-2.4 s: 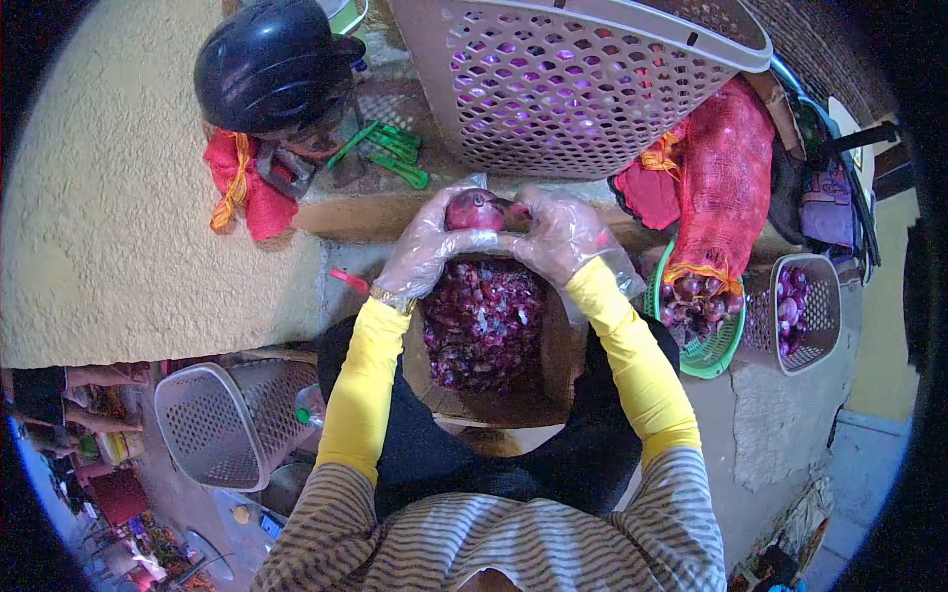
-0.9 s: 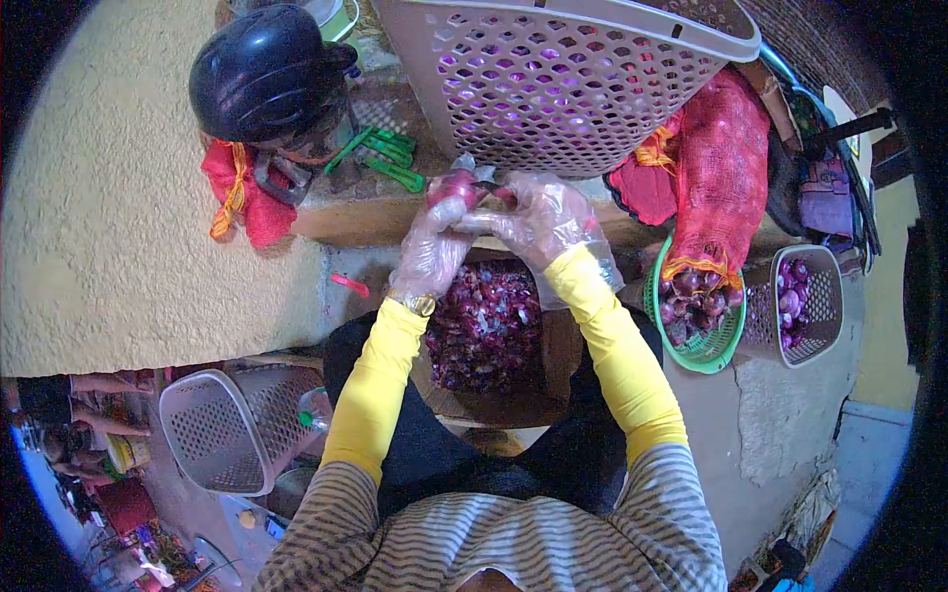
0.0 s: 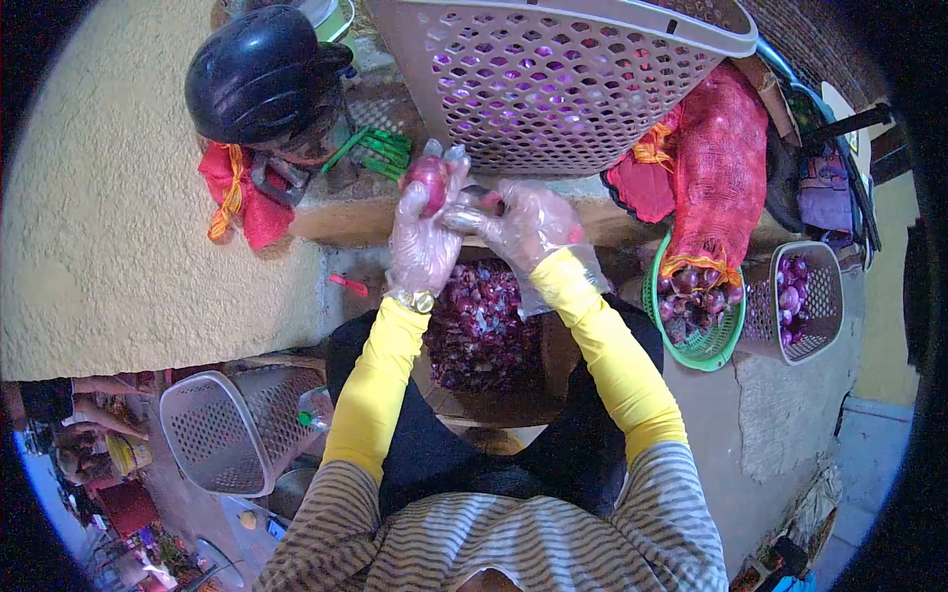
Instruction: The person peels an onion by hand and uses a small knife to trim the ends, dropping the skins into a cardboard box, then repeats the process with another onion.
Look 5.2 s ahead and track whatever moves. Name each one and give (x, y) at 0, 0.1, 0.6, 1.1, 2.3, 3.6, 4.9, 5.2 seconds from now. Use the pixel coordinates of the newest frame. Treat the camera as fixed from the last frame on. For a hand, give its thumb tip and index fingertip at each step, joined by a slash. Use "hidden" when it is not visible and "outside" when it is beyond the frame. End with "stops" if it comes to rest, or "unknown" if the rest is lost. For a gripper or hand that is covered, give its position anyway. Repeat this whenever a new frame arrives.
red onion: (428, 182) (423, 179) (444, 186) (441, 189) (444, 183) (432, 193) (445, 214) (447, 215)
small knife with pink-red handle: (490, 200) (496, 192) (495, 189) (487, 191) (490, 189) (484, 204) (486, 218) (486, 224)
left hand: (414, 185)/(439, 148) (435, 184)/(430, 152) (462, 203)/(439, 161) (462, 203)/(436, 162) (437, 183)/(450, 169) (413, 180)/(454, 172) (409, 182)/(459, 191) (422, 191)/(449, 192)
right hand: (451, 228)/(497, 212) (455, 223)/(501, 207) (467, 215)/(497, 197) (466, 218)/(501, 200) (456, 214)/(497, 200) (451, 220)/(475, 194) (456, 232)/(484, 232) (456, 241)/(484, 242)

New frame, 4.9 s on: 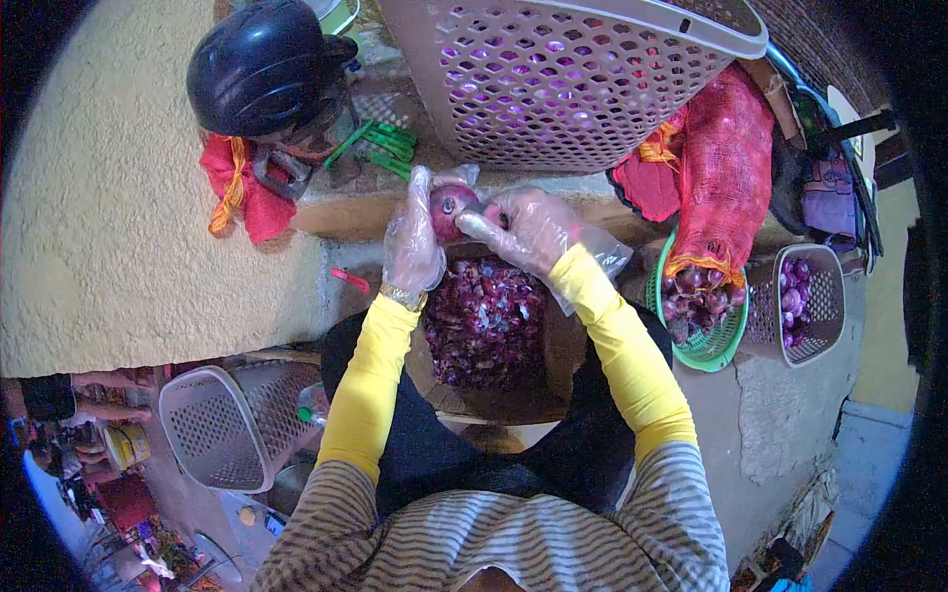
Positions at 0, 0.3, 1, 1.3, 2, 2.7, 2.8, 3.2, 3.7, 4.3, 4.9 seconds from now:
red onion: (452, 210) (453, 210) (452, 211) (452, 215) (462, 220) (461, 227) (461, 228) (461, 225) (462, 227) (463, 231) (449, 219)
small knife with pink-red handle: (493, 215) (493, 221) (492, 212) (492, 218) (498, 226) (499, 214) (499, 215) (499, 215) (500, 223) (495, 224) (490, 261)
left hand: (415, 177)/(465, 187) (428, 186)/(455, 187) (412, 175)/(463, 187) (417, 177)/(461, 193) (437, 183)/(467, 184) (456, 191)/(478, 201) (453, 188)/(477, 199) (452, 188)/(476, 199) (458, 203)/(474, 197) (464, 199)/(482, 206) (449, 201)/(454, 186)
right hand: (463, 228)/(491, 228) (463, 238)/(490, 238) (460, 234)/(492, 222) (463, 230)/(494, 236) (470, 249)/(499, 230) (471, 245)/(496, 213) (470, 244)/(499, 219) (470, 241)/(505, 228) (474, 241)/(504, 220) (475, 249)/(479, 207) (470, 287)/(501, 267)

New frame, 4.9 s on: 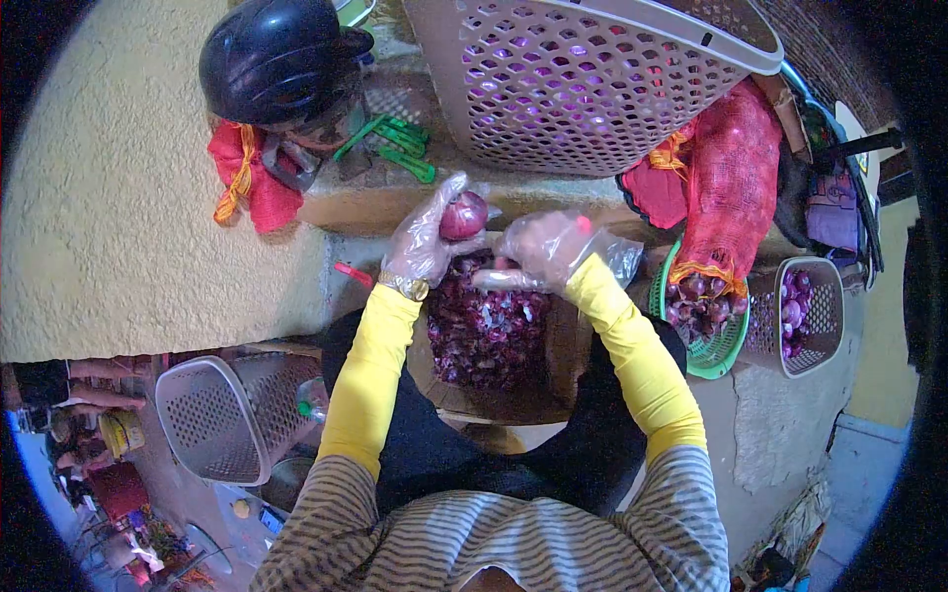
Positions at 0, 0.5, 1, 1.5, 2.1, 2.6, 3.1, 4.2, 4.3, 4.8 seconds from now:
red onion: (462, 216) (477, 223) (484, 228) (484, 228) (483, 231) (472, 223) (475, 218) (488, 249) stops
small knife with pink-red handle: (502, 260) (511, 258) (519, 223) (520, 222) (520, 226) (502, 280) (514, 260) (522, 241) (521, 240) (518, 247)
left hand: (463, 198)/(468, 183) (463, 198)/(475, 189) (474, 198)/(492, 192) (473, 195)/(496, 198) (483, 198)/(501, 203) (463, 186)/(486, 193) (463, 182)/(490, 193) (485, 218)/(500, 218) (485, 230)/(496, 224) (488, 231)/(503, 228)
right hand: (482, 285)/(513, 267) (489, 300)/(518, 263) (491, 247)/(521, 232) (492, 246)/(521, 231) (492, 240)/(520, 239) (487, 301)/(520, 283) (495, 298)/(521, 263) (497, 285)/(530, 251) stops

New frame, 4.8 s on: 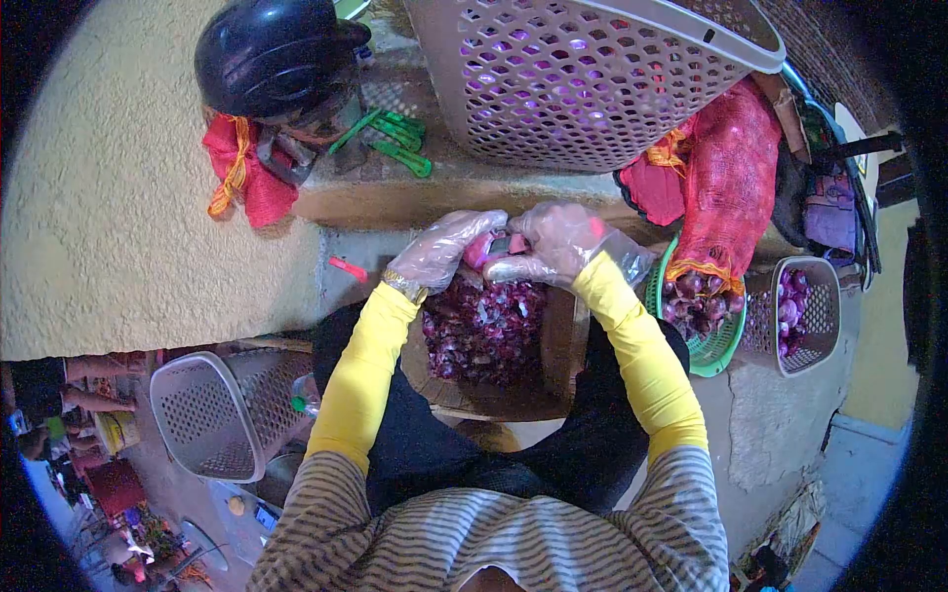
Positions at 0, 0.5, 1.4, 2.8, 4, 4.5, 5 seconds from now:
red onion: (484, 249) (481, 239) (479, 247) (479, 236) (476, 220) (478, 220) (487, 223)
small knife with pink-red handle: (515, 243) (516, 254) (514, 242) (512, 251) (523, 227) (523, 219) (519, 218)
left hand: (485, 226)/(500, 223) (475, 209)/(490, 212) (480, 233)/(495, 213) (478, 217)/(489, 206) (469, 198)/(485, 192) (478, 213)/(486, 189) (487, 227)/(488, 192)
right hand: (493, 277)/(522, 247) (493, 279)/(526, 256) (496, 258)/(521, 250) (489, 274)/(525, 257) (492, 264)/(534, 235) (493, 251)/(521, 208) (489, 250)/(527, 223)

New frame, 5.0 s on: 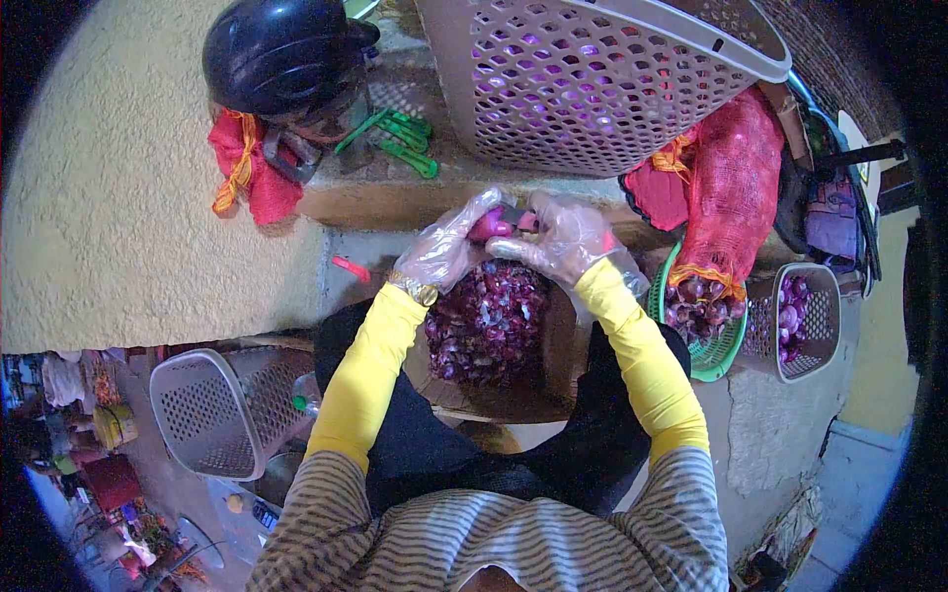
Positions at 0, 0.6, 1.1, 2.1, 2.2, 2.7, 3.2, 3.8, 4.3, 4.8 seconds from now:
red onion: (493, 225) (489, 222) (464, 235) (492, 280) (493, 280) (492, 275) (498, 270) stops
small knife with pink-red handle: (526, 221) (509, 271) (522, 280) (525, 268) (526, 269) (525, 274) (528, 265) (526, 273) (528, 265) (529, 262)
left hand: (493, 229)/(495, 194) (479, 203)/(489, 193) (445, 213)/(469, 216) (495, 243)/(512, 243) (499, 250)/(512, 247) (498, 283)/(506, 252) (494, 277)/(506, 245) (486, 264)/(500, 236) (496, 273)/(504, 248) (501, 277)/(510, 237)
right hand: (496, 252)/(533, 226) (489, 288)/(525, 270) (496, 312)/(530, 287) (503, 317)/(517, 264) (504, 316)/(523, 270) (501, 302)/(536, 284) (506, 306)/(527, 263) (504, 302)/(535, 275) (505, 303)/(530, 269) (505, 302)/(527, 262)

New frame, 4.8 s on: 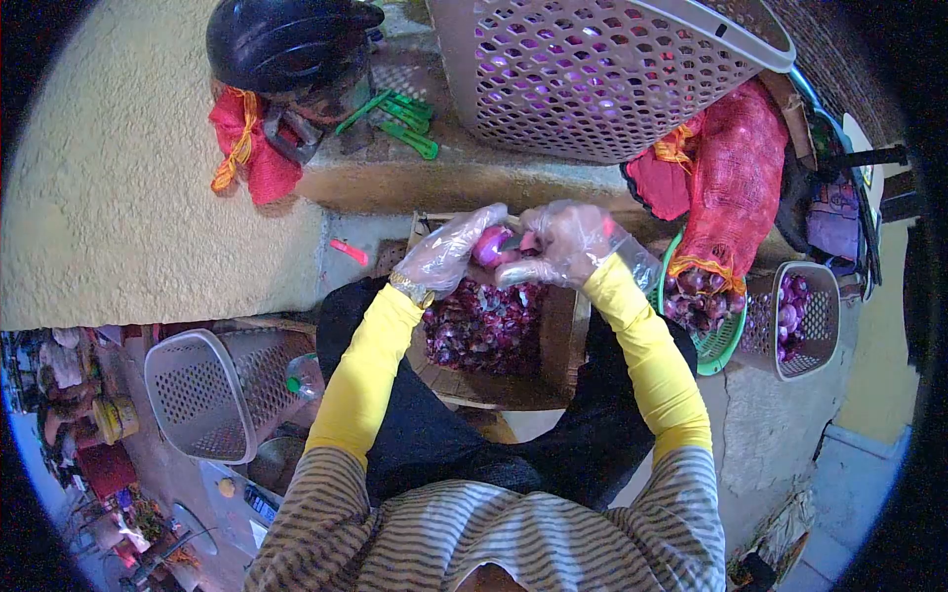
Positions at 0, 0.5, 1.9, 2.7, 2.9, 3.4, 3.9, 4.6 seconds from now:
red onion: (495, 246) (493, 253) (494, 245) (495, 241) (494, 240) (495, 245) (482, 213) (497, 198)
small knife with pink-red handle: (527, 241) (523, 249) (525, 250) (525, 248) (528, 236) (525, 244) (533, 220) (539, 200)
left hand: (499, 257)/(509, 217) (495, 217)/(513, 213) (497, 211)/(512, 204) (500, 218)/(510, 201) (494, 197)/(511, 210) (500, 207)/(517, 210) (466, 185)/(489, 182) (475, 177)/(502, 176)
right hand: (502, 280)/(526, 242) (500, 285)/(531, 250) (501, 280)/(531, 251) (500, 278)/(535, 253) (503, 273)/(534, 241) (500, 274)/(533, 249) (501, 247)/(535, 233) (510, 225)/(541, 216)

